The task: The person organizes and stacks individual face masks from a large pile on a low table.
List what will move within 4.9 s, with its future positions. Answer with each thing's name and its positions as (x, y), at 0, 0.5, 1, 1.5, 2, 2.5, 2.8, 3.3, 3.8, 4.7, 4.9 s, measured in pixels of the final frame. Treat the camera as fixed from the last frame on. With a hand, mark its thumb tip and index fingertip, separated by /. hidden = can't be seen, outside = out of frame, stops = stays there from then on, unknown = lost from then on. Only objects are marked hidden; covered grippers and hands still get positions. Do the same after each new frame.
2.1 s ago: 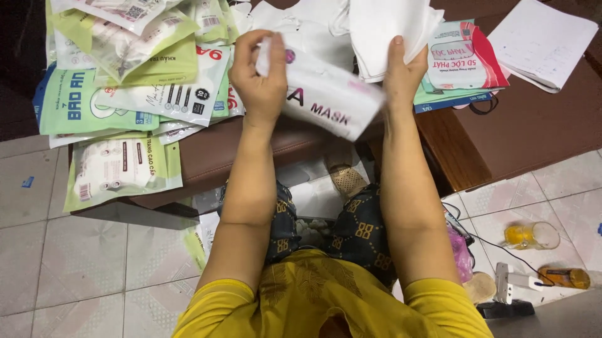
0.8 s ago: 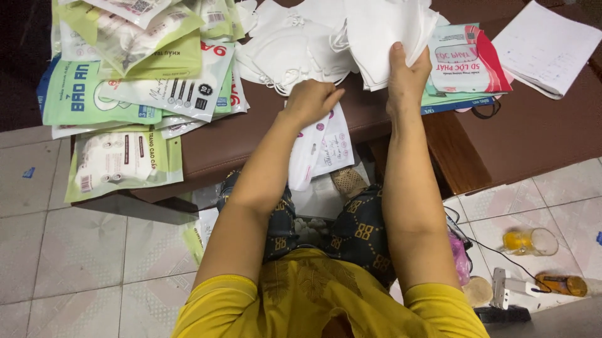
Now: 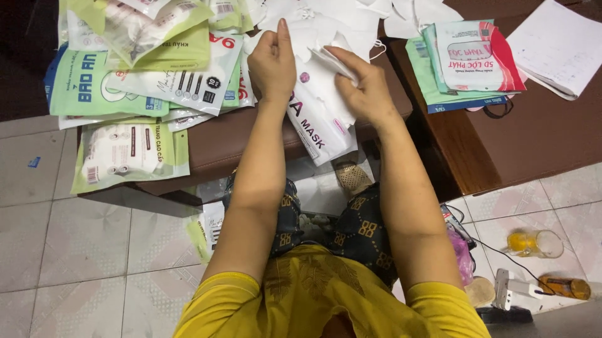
white 9A MASK pouch: (320, 113) (321, 105) (334, 61) (345, 43) (340, 83) (308, 38) (298, 41) (287, 41) (305, 46) (357, 41) (355, 37)
stack of white face masks: (337, 73) (344, 75) (377, 42) (391, 47) (403, 39) (356, 62) (359, 66) (355, 69) (347, 74) (380, 28) (378, 22)
left hand: (282, 26)/(285, 55) (296, 30)/(292, 38) (308, 65)/(307, 14) (315, 69)/(327, 35) (330, 102)/(346, 90) (317, 68)/(311, 61) (314, 60)/(311, 43) (323, 59)/(327, 38) (326, 64)/(331, 42) (345, 62)/(333, 45) (344, 59)/(324, 45)
right hand: (344, 82)/(329, 47) (329, 93)/(336, 44) (358, 57)/(403, 27) (366, 55)/(424, 19) (407, 57)/(429, 25) (375, 71)/(387, 42) (380, 70)/(383, 43) (363, 77)/(371, 55) (344, 79)/(353, 59) (355, 83)/(353, 71) (354, 80)/(352, 69)

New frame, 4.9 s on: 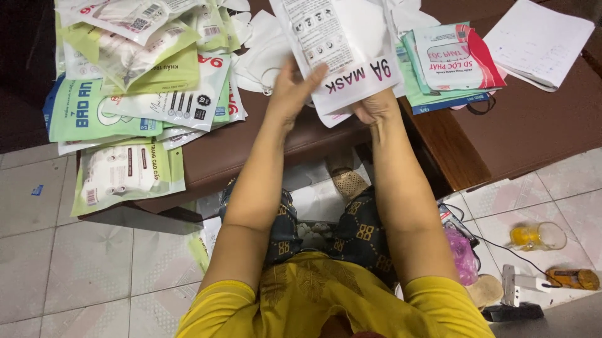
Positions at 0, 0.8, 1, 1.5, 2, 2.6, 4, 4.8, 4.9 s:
white 9A MASK pouch: (339, 45) (317, 38) (326, 39) (348, 59) (365, 78) (298, 49) (132, 92) (117, 84) (117, 84)
stack of white face masks: (360, 30) (336, 22) (349, 29) hidden hidden hidden hidden hidden hidden
left hand: (329, 66)/(311, 54) (305, 76)/(308, 70) (306, 86)/(308, 77) (283, 75)/(270, 39) (326, 119)/(321, 57) (271, 63)/(280, 65) (97, 87)/(38, 101) (279, 53)/(262, 39) (284, 60)/(257, 43)
right hand: (341, 86)/(339, 75) (362, 52)/(384, 29) (351, 82)/(356, 71) (372, 66)/(378, 58) (380, 65)/(377, 39) (338, 77)/(348, 48) (337, 75)/(338, 62) (347, 73)/(349, 59) (348, 73)/(350, 60)

